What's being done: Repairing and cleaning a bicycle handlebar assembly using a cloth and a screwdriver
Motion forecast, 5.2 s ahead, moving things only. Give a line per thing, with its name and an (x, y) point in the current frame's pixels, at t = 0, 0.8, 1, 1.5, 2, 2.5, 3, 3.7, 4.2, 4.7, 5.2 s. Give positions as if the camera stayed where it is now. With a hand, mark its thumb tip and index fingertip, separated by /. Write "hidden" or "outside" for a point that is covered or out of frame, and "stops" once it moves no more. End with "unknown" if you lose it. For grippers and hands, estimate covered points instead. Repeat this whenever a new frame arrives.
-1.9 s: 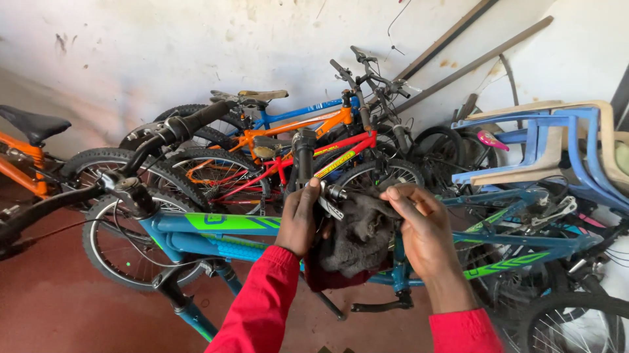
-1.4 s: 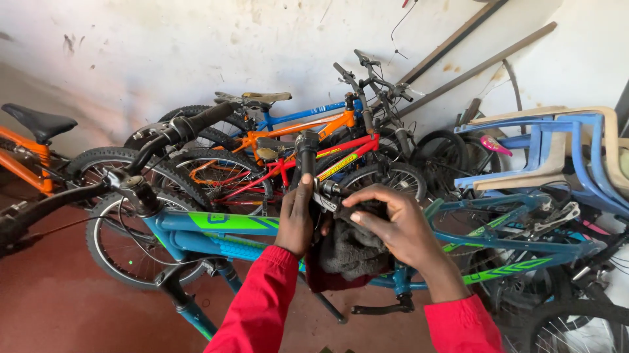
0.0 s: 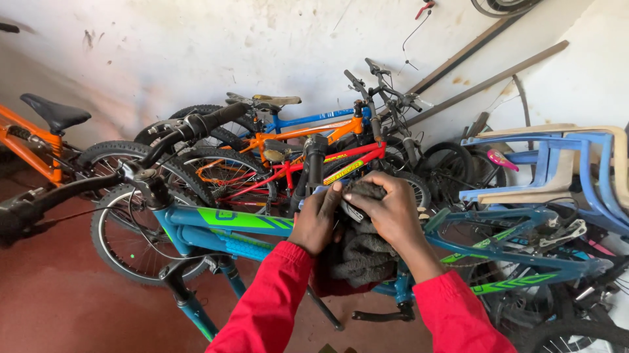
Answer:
dark grey cleaning cloth: (362, 250) (366, 249) (366, 249) (362, 258) (361, 255) (355, 261) (353, 261) (342, 265) (347, 269) (366, 256) (348, 275)
black and silver bicycle brake parts: (349, 207) (356, 218) (358, 216) (352, 217) (344, 206) (353, 213) (343, 210) (344, 215) (346, 218) (339, 211) (345, 223)
left hand: (343, 182)/(350, 212) (361, 203)/(356, 207) (365, 207)/(355, 200) (353, 206)/(356, 193) (342, 191)/(348, 191) (350, 199)/(352, 195) (336, 192)/(342, 192) (336, 192)/(344, 194) (329, 187)/(343, 194) (324, 188)/(345, 192) (337, 184)/(345, 184)
right hand: (351, 193)/(353, 187) (358, 181)/(366, 187) (358, 193)/(364, 186) (365, 218)/(359, 205) (364, 217)/(352, 215) (351, 200)/(353, 210) (350, 212)/(344, 217) (356, 208)/(351, 218) (354, 195)/(356, 197) (444, 215)/(433, 219) (341, 205)/(346, 201)

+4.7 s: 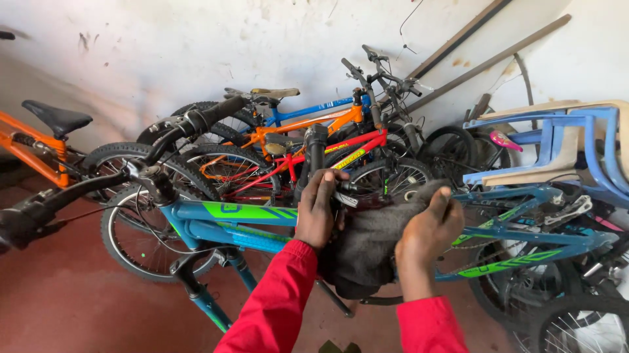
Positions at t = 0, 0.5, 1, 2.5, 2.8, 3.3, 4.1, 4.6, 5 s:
dark grey cleaning cloth: (371, 240) (355, 257) (358, 249) (345, 260) (342, 262) (344, 264) (352, 251) (349, 270) (345, 273)
black and silver bicycle brake parts: (343, 196) (350, 207) (341, 198) (341, 195) (342, 198) (334, 194) (317, 196) stops
left hand: (327, 174)/(348, 177) (339, 169)/(347, 170) (330, 169)/(352, 187) (332, 169)/(351, 189) (332, 171)/(353, 190) (321, 162)/(342, 165) (318, 169)/(338, 186) (307, 176)/(321, 173) (312, 186)/(321, 176)
right hand: (447, 195)/(436, 200) (345, 190)/(349, 186) (385, 188)/(385, 187) (347, 191)/(350, 183) (357, 181)/(355, 188) (339, 197)/(343, 171) (377, 171)/(368, 170) (338, 207)/(333, 199) (338, 201)/(340, 200)

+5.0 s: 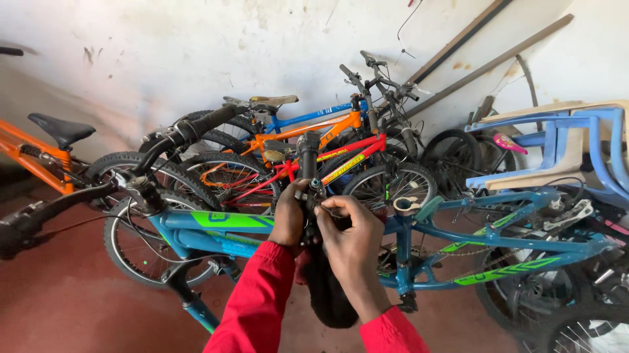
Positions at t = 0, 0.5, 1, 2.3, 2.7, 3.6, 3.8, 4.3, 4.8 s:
dark grey cleaning cloth: (326, 282) (329, 284) (332, 288) (334, 286) (333, 285) (333, 285) (332, 285) (338, 284) (347, 277)
black and silver bicycle brake parts: (311, 206) (318, 200) (325, 203) (338, 207) (332, 204) (332, 207) (331, 208) (341, 213) (358, 212)
left hand: (301, 193)/(311, 183) (311, 182)/(321, 187) (320, 175)/(324, 178) (335, 190)/(334, 179) (326, 187)/(336, 187) (330, 186)/(339, 173) (334, 187)/(341, 175) (345, 187)/(352, 174) (362, 205)/(366, 186)
right hand: (321, 209)/(322, 208) (326, 210)/(324, 205) (317, 237)/(335, 218) (341, 228)/(355, 208) (365, 216)/(354, 211) (343, 204)/(331, 198) (341, 198)/(332, 194) (350, 186)/(346, 176) (362, 188)/(366, 173)

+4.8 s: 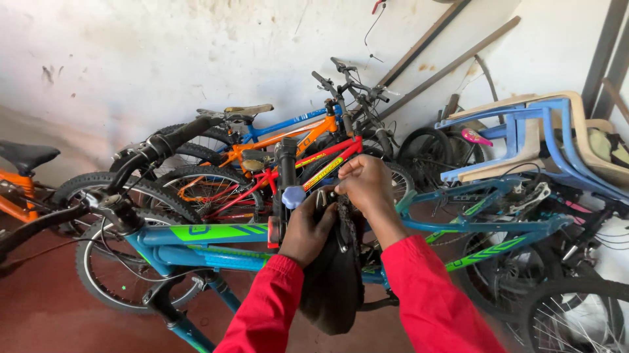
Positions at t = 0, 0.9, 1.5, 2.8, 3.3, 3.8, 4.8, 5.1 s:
dark grey cleaning cloth: (331, 277) (335, 261) (334, 263) (331, 257) (324, 253) (332, 260) stops
black and silver bicycle brake parts: (336, 211) (315, 208) (320, 205) (236, 213) (260, 209) (314, 205) (323, 214) (303, 208)
left hand: (339, 204)/(341, 186) (314, 196)/(320, 187) (322, 196)/(330, 189) (226, 194)/(243, 191) (243, 190)/(275, 182) (288, 195)/(297, 183) (317, 195)/(329, 195) (292, 187)/(305, 187)
right hand: (339, 188)/(341, 173) (368, 204)/(374, 187) (337, 193)/(330, 187) (289, 221)/(310, 192) (326, 213)/(325, 210) (340, 223)/(343, 204) (362, 186)/(335, 223) (337, 211)/(350, 218)

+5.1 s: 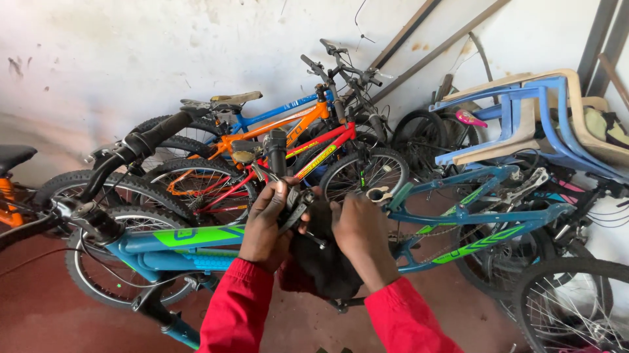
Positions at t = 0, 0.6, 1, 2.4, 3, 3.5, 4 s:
dark grey cleaning cloth: (326, 260) (324, 268) (315, 271) (316, 282) (315, 278) (318, 276) (320, 279)
black and silver bicycle brake parts: (295, 206) (295, 212) (294, 211) (296, 212) (297, 212) (294, 212) (303, 216)
left hand: (283, 185)/(297, 183) (284, 189)/(298, 189) (284, 189)/(296, 189) (290, 185)/(300, 192) (292, 187)/(295, 196) (297, 190)/(300, 191) (311, 204)/(315, 200)
right hand: (332, 205)/(346, 211) (326, 203)/(334, 198) (330, 188)/(336, 188) (308, 206)/(316, 201) (312, 199)/(320, 194) (315, 191)/(319, 187) (316, 186)/(324, 184)

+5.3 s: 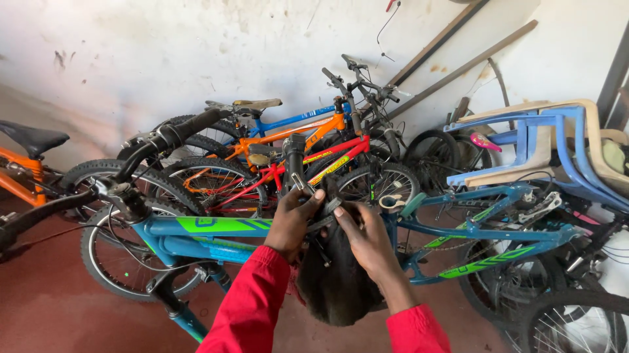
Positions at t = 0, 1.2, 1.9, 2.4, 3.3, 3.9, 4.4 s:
dark grey cleaning cloth: (335, 275) (340, 283) (330, 286) (347, 282) (347, 286) (342, 288) (334, 290)
black and silver bicycle brake parts: (320, 214) (328, 226) (330, 228) (329, 229) (332, 221) (325, 219) (322, 225)
left hand: (326, 190)/(325, 197) (338, 202)/(327, 208) (347, 216)/(339, 211) (341, 203)/(331, 209) (349, 206)/(338, 211) (317, 181)/(326, 195) (325, 191)/(328, 200)
right hand: (334, 207)/(337, 201) (349, 236)/(351, 223) (343, 233)/(342, 221) (356, 216)/(368, 197) (351, 217)/(344, 210) (337, 223)/(340, 217) (347, 214)/(352, 216)

